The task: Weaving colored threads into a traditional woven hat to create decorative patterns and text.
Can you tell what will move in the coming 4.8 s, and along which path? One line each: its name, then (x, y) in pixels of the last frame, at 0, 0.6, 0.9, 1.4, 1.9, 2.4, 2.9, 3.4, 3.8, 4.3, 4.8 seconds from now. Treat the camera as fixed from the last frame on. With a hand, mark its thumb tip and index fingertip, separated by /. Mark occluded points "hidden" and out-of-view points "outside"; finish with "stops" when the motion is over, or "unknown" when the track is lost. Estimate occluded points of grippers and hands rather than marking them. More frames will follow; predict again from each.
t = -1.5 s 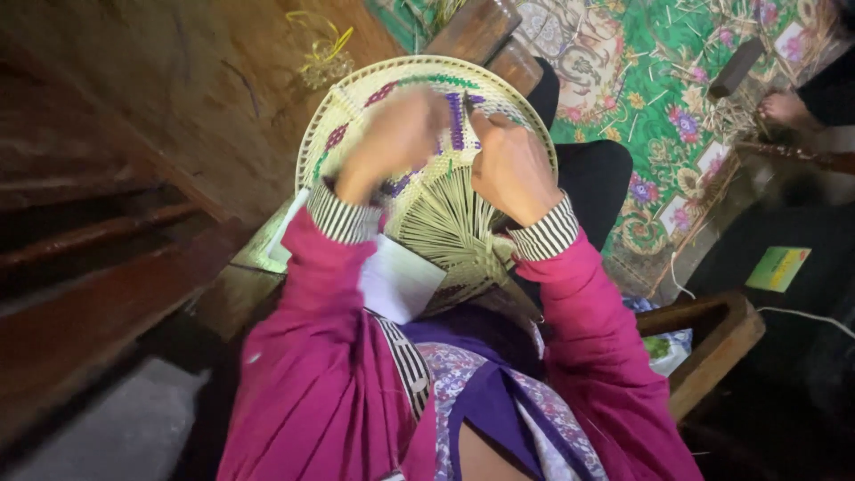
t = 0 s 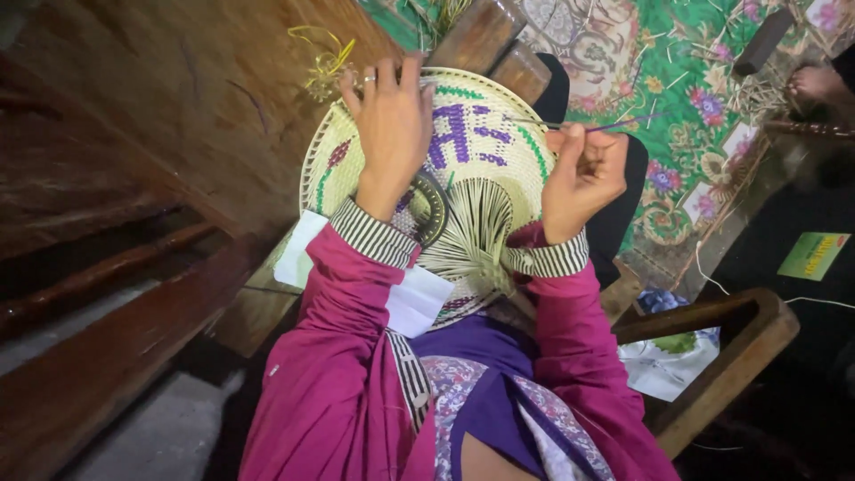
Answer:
purple strand: (588, 127) (564, 121) (578, 118) (551, 128) (552, 125) (556, 127) (561, 128) (545, 129) (539, 122) (540, 116) (558, 116)
left hand: (428, 87)/(416, 52) (425, 89)/(417, 57) (440, 89)/(416, 59) (439, 90)/(416, 58) (475, 109)/(420, 61) (475, 112)/(422, 56) (475, 110)/(417, 52) (480, 112)/(423, 52) (472, 106)/(422, 58) (462, 110)/(429, 59) (464, 111)/(424, 57)
right hand: (579, 128)/(581, 145) (551, 122)/(555, 139) (572, 118)/(575, 135) (558, 133)/(561, 139) (566, 127)/(575, 139) (564, 129)/(564, 141) (567, 132)/(577, 139) (560, 134)/(567, 137) (551, 127)/(557, 133) (546, 125)/(552, 132) (554, 123)/(565, 129)

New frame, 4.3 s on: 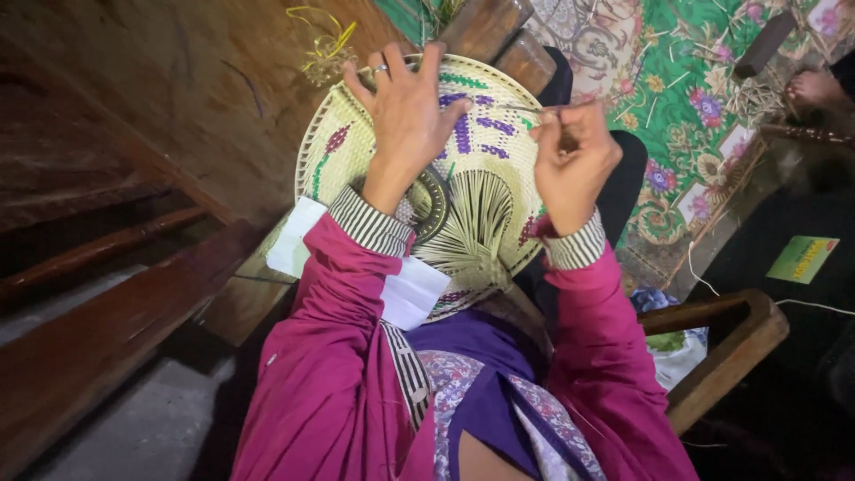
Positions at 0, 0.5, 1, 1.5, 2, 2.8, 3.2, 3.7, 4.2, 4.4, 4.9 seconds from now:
purple strand: (548, 108) (565, 110) (553, 113) (519, 107) (464, 96) (477, 104) (470, 100) (466, 97) stops
left hand: (467, 100)/(435, 46) (468, 101)/(430, 43) (471, 102)/(442, 45) (468, 108)/(456, 90) (402, 89)/(398, 84) (443, 109)/(438, 81) (457, 115)/(446, 99) (441, 98)/(437, 90) stops
right hand: (553, 118)/(559, 125) (560, 116)/(572, 123) (554, 118)/(557, 124) (527, 123)/(532, 117) (536, 105)/(535, 111) (505, 113)/(502, 108) (492, 109)/(491, 101) (491, 127)/(497, 106) (498, 138)/(483, 105) (495, 137)/(475, 105) (508, 149)/(487, 99)

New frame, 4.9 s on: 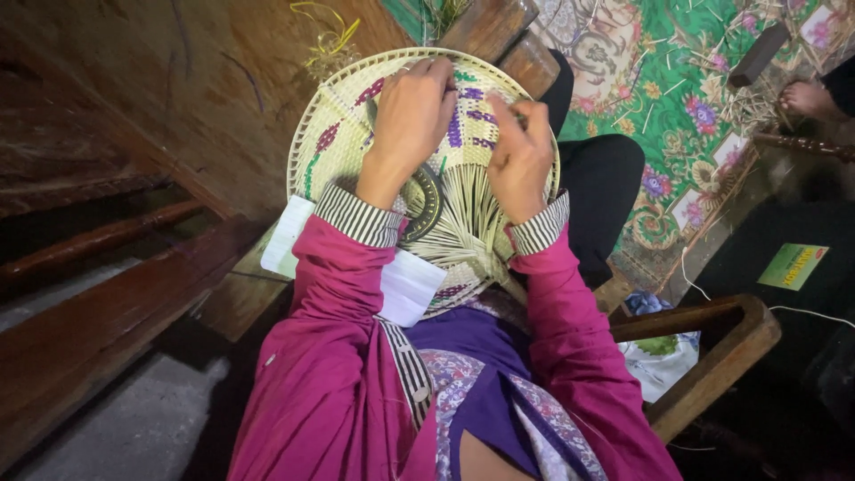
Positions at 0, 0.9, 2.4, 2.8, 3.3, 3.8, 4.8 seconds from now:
round woven straw hat: (423, 179) (423, 179) (420, 180) (420, 180) (423, 183) (426, 182) (374, 185)
knife with curved handle: (425, 174) (425, 174) (494, 148) (486, 148) (501, 153) (494, 156) (333, 191)
left hand: (446, 93)/(446, 83) (440, 95)/(441, 83) (435, 98)/(438, 89) (436, 94)/(436, 90) (448, 101)/(449, 93) (450, 103)/(454, 92) (546, 170)/(560, 127)
right hand: (510, 146)/(493, 94) (513, 145)/(495, 96) (494, 160)/(492, 117) (491, 165)/(486, 121) (503, 171)/(506, 129) (498, 171)/(497, 129) (521, 206)/(507, 200)

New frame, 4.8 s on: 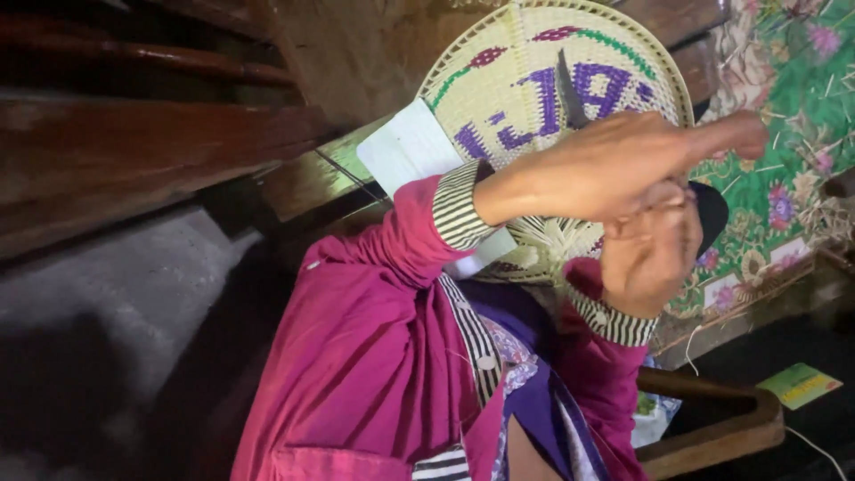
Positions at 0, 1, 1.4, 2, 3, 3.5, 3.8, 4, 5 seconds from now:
knife with curved handle: (577, 118) (577, 118) (577, 118) (577, 118) (577, 118) (577, 118) (674, 138) (647, 150) (683, 173)
long purple strand: hidden hidden (594, 57) hidden (586, 205) (585, 201) (559, 183) (565, 168) (608, 182)
left hand: (718, 182)/(759, 144) (693, 207)/(770, 203) outside outside (723, 115)/(741, 61) (742, 75)/(755, 73) outside outside (659, 138)/(666, 131)
right hand: (672, 209)/(657, 198) (362, 196)/(379, 179) (601, 58)/(564, 81) (720, 321)/(685, 335) (853, 131)/outside (705, 108)/(707, 110) (638, 116)/(654, 99) (611, 141)/(625, 110) (684, 133)/(657, 155)

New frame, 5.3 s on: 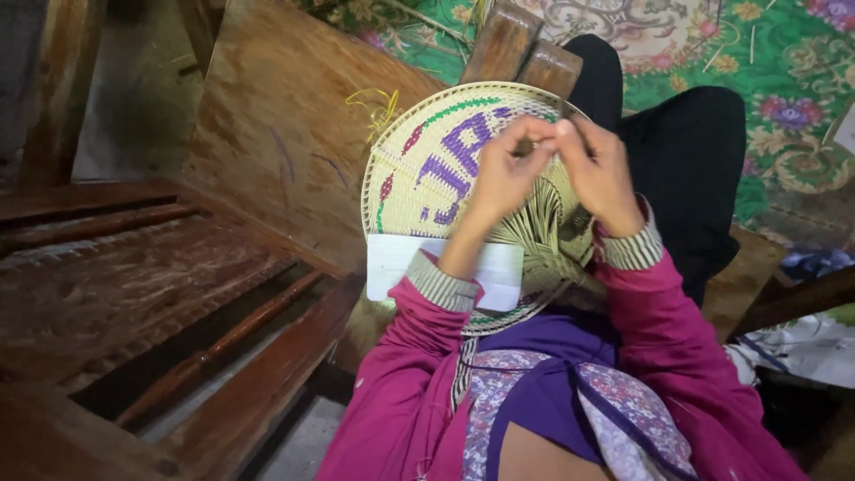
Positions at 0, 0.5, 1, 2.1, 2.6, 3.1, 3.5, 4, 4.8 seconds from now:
round woven straw hat: (488, 206) (488, 206) (488, 206) (488, 206) (488, 206) (488, 206) (488, 206) (504, 208) (505, 211)
knife with curved handle: (572, 154) (567, 176) (495, 212) (495, 212) (495, 212) (495, 212) (481, 205) (523, 156) (522, 149)
long purple strand: (525, 214) (450, 261) (549, 203) (519, 262) (515, 265) (516, 263) (406, 110) (443, 99) hidden
left hand: (560, 142)/(561, 130) (400, 118)/(399, 112) (553, 148)/(555, 136) (451, 134)/(455, 127) (435, 125)/(444, 117) (436, 123)/(446, 116) (403, 113)/(390, 91) (448, 105)/(437, 86) (461, 112)/(446, 86)
right hand: (563, 130)/(552, 145) (536, 156)/(540, 148) (571, 154)/(564, 142) (517, 129)/(511, 122) (525, 130)/(506, 122) (520, 131)/(506, 131) (480, 234)/(479, 190) (523, 171)/(506, 130) (532, 159)/(505, 129)

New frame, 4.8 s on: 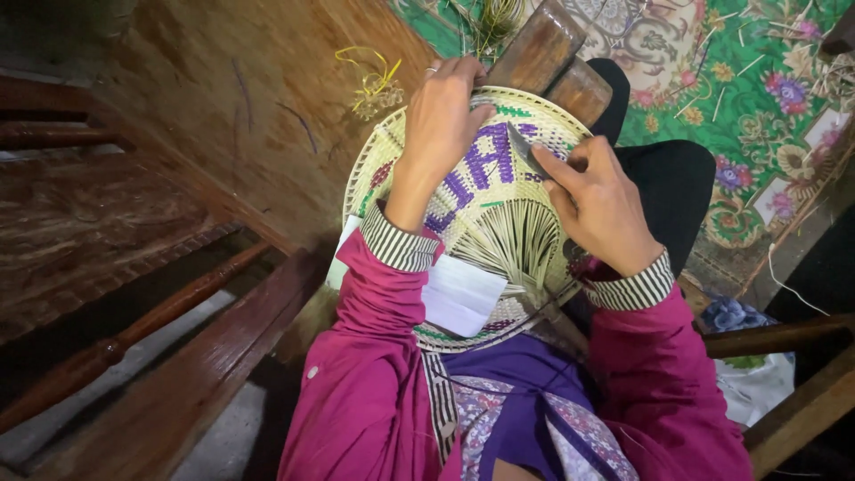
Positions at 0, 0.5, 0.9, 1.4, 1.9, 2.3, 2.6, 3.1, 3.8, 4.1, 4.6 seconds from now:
knife with curved handle: (549, 174) (548, 176) (549, 177) (548, 177) (561, 178) (577, 188) (580, 183) (566, 165) (542, 155) (534, 152) hidden
left hand: (486, 112)/(480, 78) (483, 112)/(480, 76) (485, 112)/(479, 74) (489, 118)/(479, 76) (485, 109)/(501, 84) (499, 115)/(512, 114) (483, 110)/(501, 111) (480, 108)/(480, 113) (491, 92)/(486, 92) (490, 92)/(487, 92) (493, 96)/(475, 99)
right hand: (555, 187)/(538, 148) (556, 190)/(537, 152) (558, 190)/(537, 152) (556, 190)/(536, 152) (567, 189)/(551, 151) (578, 201)/(562, 167) (574, 185)/(563, 160) (550, 177)/(537, 155) (531, 172)/(520, 140) (530, 166)/(524, 141) (533, 167)/(529, 146)

